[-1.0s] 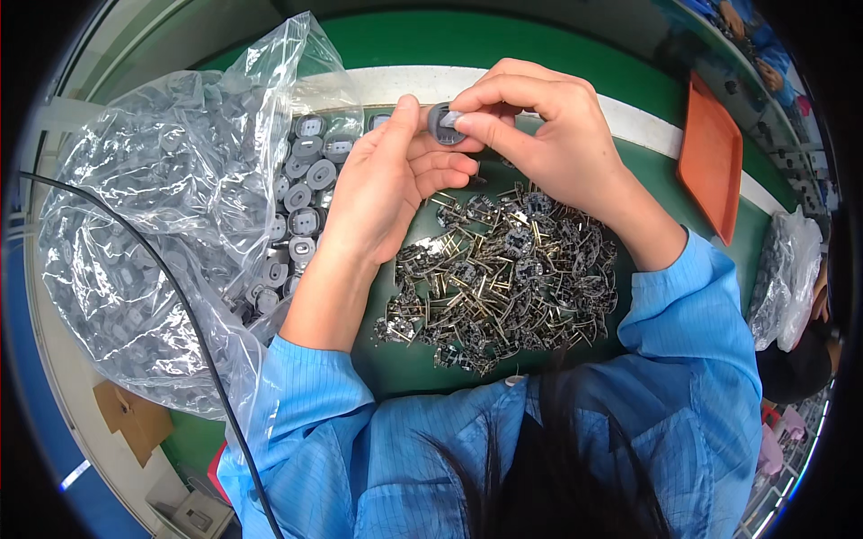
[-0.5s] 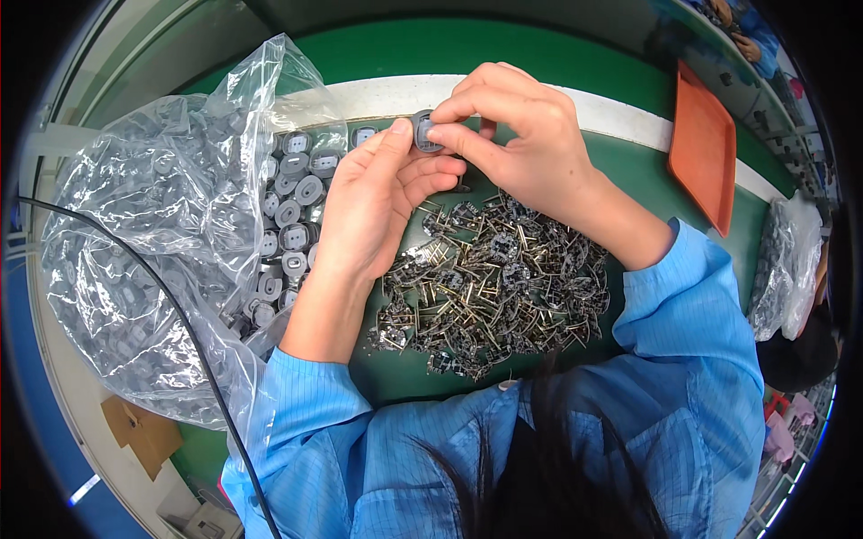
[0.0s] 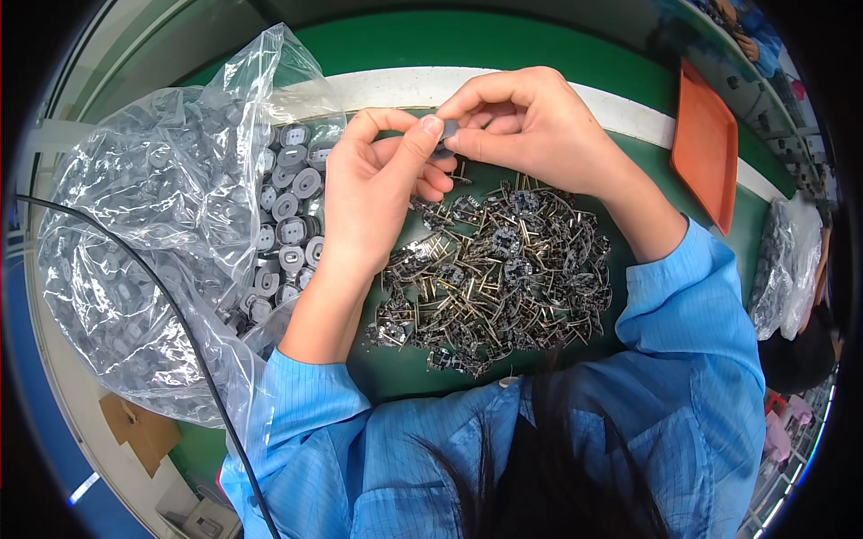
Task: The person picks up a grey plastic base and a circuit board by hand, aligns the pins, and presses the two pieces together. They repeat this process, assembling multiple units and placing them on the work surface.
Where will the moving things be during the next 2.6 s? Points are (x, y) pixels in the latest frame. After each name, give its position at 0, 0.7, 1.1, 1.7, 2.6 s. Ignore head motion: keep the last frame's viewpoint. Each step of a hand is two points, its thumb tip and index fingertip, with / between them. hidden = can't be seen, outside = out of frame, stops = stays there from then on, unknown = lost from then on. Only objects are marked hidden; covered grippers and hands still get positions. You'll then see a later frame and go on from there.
grey plastic base: (444, 136) (434, 129) (447, 142) (426, 116) (394, 116)
left hand: (430, 117)/(434, 131) (442, 152)/(433, 102) (458, 165)/(458, 117) (435, 142)/(423, 86) (410, 137)/(392, 105)
right hand: (454, 144)/(438, 125) (468, 96)/(443, 93) (456, 142)/(441, 116) (422, 117)/(405, 91) (446, 158)/(446, 147)

